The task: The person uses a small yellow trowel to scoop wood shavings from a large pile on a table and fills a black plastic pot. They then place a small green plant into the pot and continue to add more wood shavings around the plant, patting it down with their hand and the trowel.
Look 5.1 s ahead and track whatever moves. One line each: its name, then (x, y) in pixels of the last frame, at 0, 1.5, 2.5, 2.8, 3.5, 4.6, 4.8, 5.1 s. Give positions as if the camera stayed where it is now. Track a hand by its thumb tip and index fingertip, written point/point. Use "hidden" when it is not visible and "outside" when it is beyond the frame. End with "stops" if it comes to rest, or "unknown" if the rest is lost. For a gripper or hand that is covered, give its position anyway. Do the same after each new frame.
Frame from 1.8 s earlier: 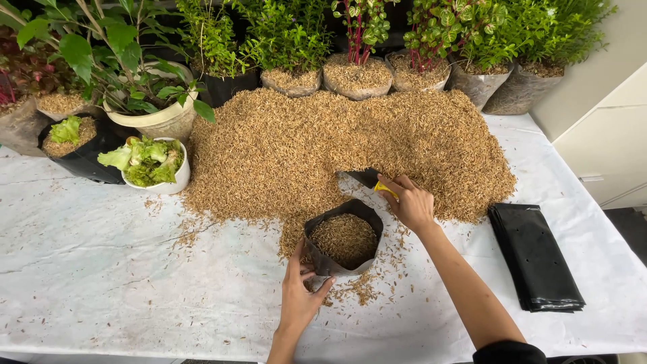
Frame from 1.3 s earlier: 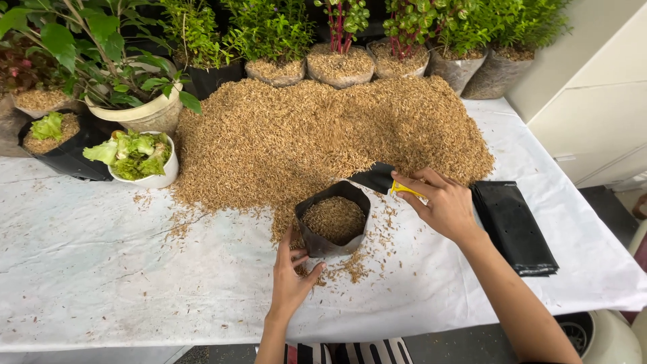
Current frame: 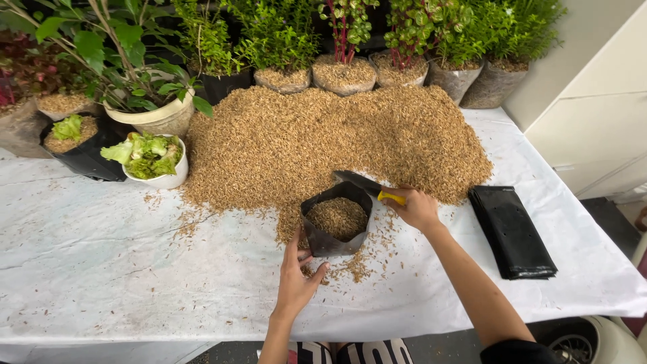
small trowel with yellow handle and black blade: (371, 188) (380, 203) (392, 196) (395, 194) (381, 179) (326, 172) (333, 165) (353, 166)
right hand: (383, 200)/(382, 189) (398, 217)/(394, 201) (416, 210)/(410, 199) (419, 210)/(415, 197) (401, 196)/(402, 185) (342, 180)/(338, 170) (349, 175)/(346, 165) (372, 177)/(368, 165)

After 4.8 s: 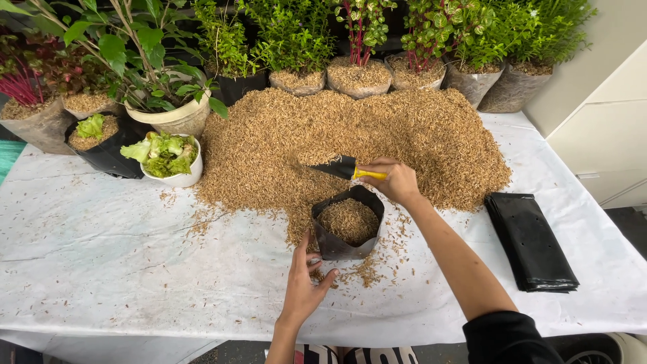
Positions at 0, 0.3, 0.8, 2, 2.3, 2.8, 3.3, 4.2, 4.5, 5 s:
small trowel with yellow handle and black blade: (346, 168) (367, 169) (401, 194) (382, 179) (382, 173) (409, 179) (402, 195) (413, 193) (407, 189) (400, 174)
left hand: (336, 269)/(306, 232) (337, 268)/(305, 230) (349, 264)/(304, 219) (337, 230)/(327, 193) (336, 231)/(325, 193) (336, 235)/(324, 191) (338, 238)/(324, 189) (341, 241)/(321, 185) (343, 246)/(322, 190) (344, 246)/(322, 195)
right hand: (361, 178)/(359, 167) (385, 181)/(382, 169) (426, 205)/(422, 196) (395, 189)/(394, 180) (392, 184)/(389, 174) (425, 191)/(422, 177) (428, 210)/(422, 200) (433, 209)/(428, 199) (424, 206)/(420, 196) (413, 186)/(410, 175)

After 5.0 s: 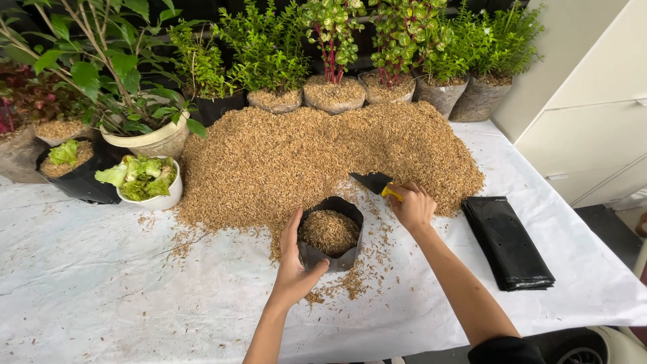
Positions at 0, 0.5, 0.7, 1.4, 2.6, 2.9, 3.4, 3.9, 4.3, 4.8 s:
small trowel with yellow handle and black blade: (379, 185) (382, 180) (386, 184) (379, 212) (369, 233) (385, 230) (376, 243) (409, 235) (390, 203) (381, 186)
left hand: (326, 259)/(300, 209) (332, 254)/(300, 206) (322, 236)/(296, 205) (323, 246)/(298, 206) (322, 253)/(293, 217) (323, 253)/(293, 217) (345, 268)/(292, 219) (335, 280)/(282, 237) (336, 291)/(290, 214) (350, 279)/(278, 243)
right hand: (392, 195)/(389, 185) (398, 194)/(393, 185) (404, 200)/(399, 190) (406, 222)/(401, 219) (394, 248)/(390, 242) (411, 248)/(404, 240) (400, 263)/(393, 252) (426, 251)/(422, 239) (407, 216)/(403, 207) (395, 196)/(395, 188)

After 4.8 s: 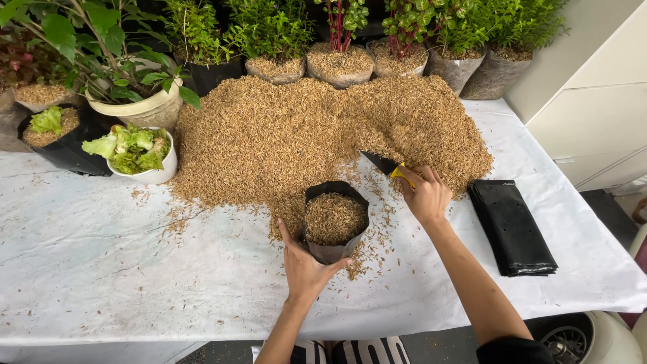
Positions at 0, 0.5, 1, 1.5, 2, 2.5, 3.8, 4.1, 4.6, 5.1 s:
small trowel with yellow handle and black blade: (386, 166) (397, 190) (387, 216) (389, 219) (398, 188) (392, 173) (380, 184) (380, 167) (370, 163) (365, 193)
black plastic grow bag pot: (336, 222) (337, 220) (336, 224) (336, 223) (334, 220) (334, 207) (331, 209) (331, 208) (332, 207) (327, 204)
left hand: (351, 261)/(277, 223) (352, 262)/(284, 218) (352, 264)/(285, 217) (351, 264)/(286, 215) (348, 259)/(285, 227) (325, 252)/(281, 205) (333, 252)/(282, 206) (339, 252)/(285, 209) (370, 229)/(298, 222) (336, 246)/(293, 186)
right hand: (400, 176)/(400, 168) (419, 202)/(413, 192) (420, 226)/(411, 217) (423, 232)/(411, 223) (414, 202)/(415, 193) (406, 184)/(404, 174) (404, 197)/(398, 189) (409, 181)/(402, 179) (380, 191)/(382, 187) (378, 216)/(377, 211)

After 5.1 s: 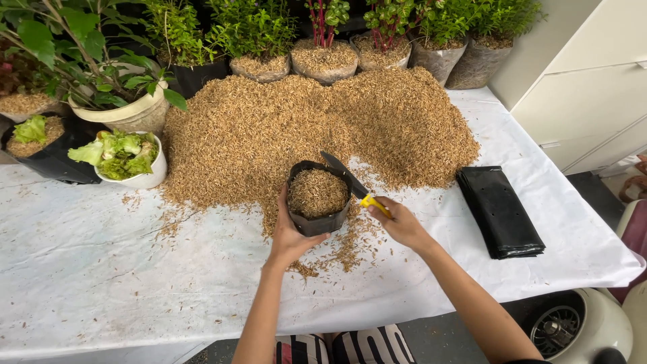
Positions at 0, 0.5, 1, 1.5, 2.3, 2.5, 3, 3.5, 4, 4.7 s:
small trowel with yellow handle and black blade: (356, 186) (363, 172) (365, 162) (376, 171) (363, 185) (369, 175) (373, 178) (343, 209) (387, 210) (345, 202)
left hand: (329, 239)/(284, 182) (330, 242)/(285, 186) (269, 204)/(281, 174) (274, 191)/(285, 181) (254, 195)/(268, 175) (258, 194)/(273, 174) (286, 199)/(280, 181) (280, 208)/(277, 187) (287, 209)/(279, 188) (291, 209)/(282, 189)
right hand: (370, 208)/(369, 203) (378, 183)/(380, 178) (376, 177)/(377, 165) (401, 189)/(396, 173) (393, 202)/(385, 186) (399, 194)/(392, 179) (399, 202)/(394, 184) (373, 227)/(366, 212) (423, 226)/(412, 213) (368, 226)/(365, 209)

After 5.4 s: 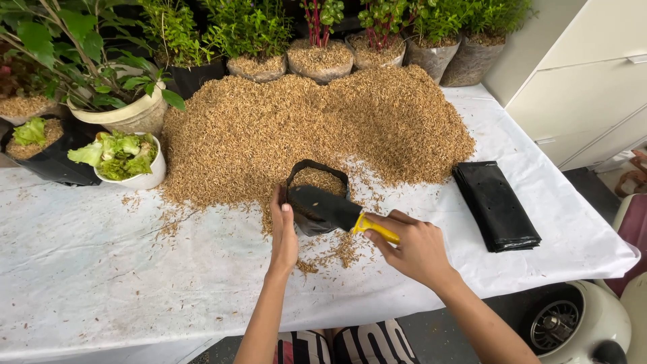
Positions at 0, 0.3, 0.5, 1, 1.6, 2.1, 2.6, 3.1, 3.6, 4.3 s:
small trowel with yellow handle and black blade: (342, 213) (361, 202) (367, 200) (366, 167) (347, 199) (334, 199) (337, 212) (352, 196) (367, 190) (352, 169)
left hand: (284, 202)/(277, 186) (275, 200)/(278, 184) (272, 198)/(283, 183) (284, 220)/(274, 206) (328, 228)/(280, 190) (328, 229)/(281, 190) (328, 231)/(281, 189) (330, 231)/(282, 188) (328, 238)/(276, 175) (302, 220)/(253, 188)
right hand: (372, 234)/(363, 218) (382, 228)/(380, 217) (362, 231)/(358, 234) (366, 204)/(374, 192) (369, 227)/(362, 208) (361, 220)/(348, 202) (365, 219)/(347, 210) (378, 213)/(365, 200) (380, 217)/(374, 220) (358, 191)/(358, 195)

